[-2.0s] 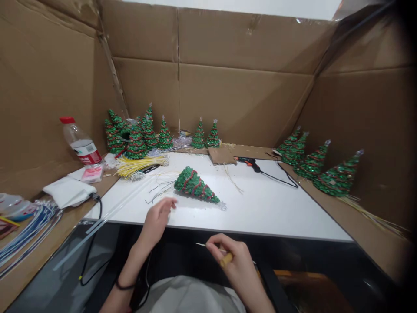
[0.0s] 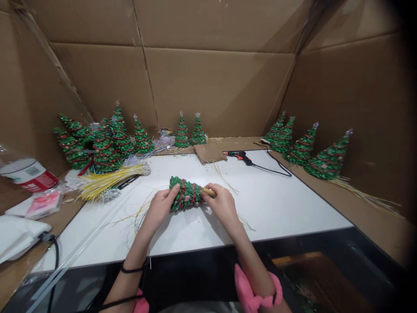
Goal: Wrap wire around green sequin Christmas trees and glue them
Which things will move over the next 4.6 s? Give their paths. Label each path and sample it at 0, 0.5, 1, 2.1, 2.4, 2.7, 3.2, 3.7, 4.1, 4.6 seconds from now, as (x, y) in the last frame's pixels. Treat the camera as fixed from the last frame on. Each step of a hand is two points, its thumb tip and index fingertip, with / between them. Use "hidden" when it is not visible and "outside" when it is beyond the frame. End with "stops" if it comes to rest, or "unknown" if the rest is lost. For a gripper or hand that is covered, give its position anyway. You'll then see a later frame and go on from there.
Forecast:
green Christmas tree with red garland: (187, 195) (186, 198) (186, 197) (185, 204) (187, 205) stops
wooden-handled awl: (208, 191) (206, 193) (205, 195) (205, 207) (210, 201) (217, 202) (212, 205) (221, 203) (210, 203) (220, 199)
thin pale yellow wire: (240, 219) (239, 219) (238, 216) (231, 204) (232, 193) (241, 208) (237, 201) (213, 198) (232, 193) (231, 189)
right hand: (204, 192)/(203, 195) (208, 195)/(203, 193) (205, 197)/(200, 196) (204, 196)/(196, 194) (204, 196)/(205, 196) (209, 195)/(211, 200) (208, 198)/(209, 203) (216, 196)/(215, 201) (206, 197)/(206, 201) (216, 194)/(213, 197)

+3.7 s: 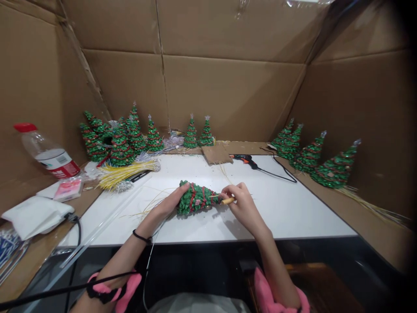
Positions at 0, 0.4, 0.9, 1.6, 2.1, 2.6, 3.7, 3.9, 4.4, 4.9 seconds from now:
wooden-handled awl: (228, 200) (217, 200) (227, 197) (215, 189) (217, 190) (221, 193) (231, 195) (229, 200) (228, 207) (222, 202)
thin pale yellow wire: (220, 195) (239, 191) (237, 188) (235, 183) (223, 171) (223, 173) (224, 173) (226, 174) (230, 181) (227, 176)
left hand: (190, 182)/(200, 190) (191, 181)/(201, 192) (191, 183)/(196, 196) (195, 197)/(195, 198) unknown
right hand: (223, 194)/(222, 197) (214, 194)/(213, 197) (223, 191)/(221, 194) (216, 186)/(211, 188) (220, 188)/(214, 191) (222, 190)/(218, 193) (224, 191)/(223, 194) (224, 193)/(224, 197) (222, 196)/(221, 200) (216, 195)/(216, 201)

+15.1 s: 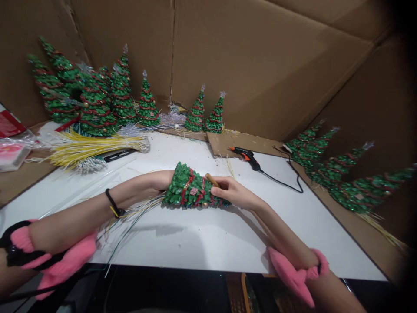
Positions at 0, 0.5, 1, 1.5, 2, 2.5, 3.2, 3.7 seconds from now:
right hand: (210, 190)/(208, 196) (209, 190)/(207, 195) (208, 200)/(198, 178) (204, 205)/(200, 186) (204, 208)/(199, 187) (203, 208)/(201, 188) (203, 202)/(199, 183) (203, 203)/(198, 181)

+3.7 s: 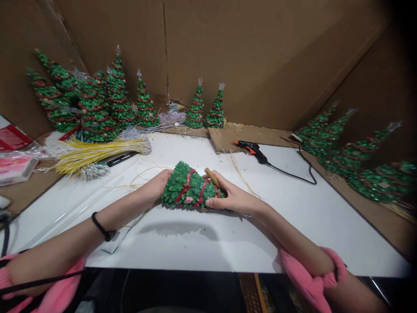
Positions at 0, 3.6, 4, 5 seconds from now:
green Christmas tree with red garland: (190, 189) (195, 184) (196, 188) (194, 181)
wooden-handled awl: (212, 178) hidden (395, 151) (234, 195)

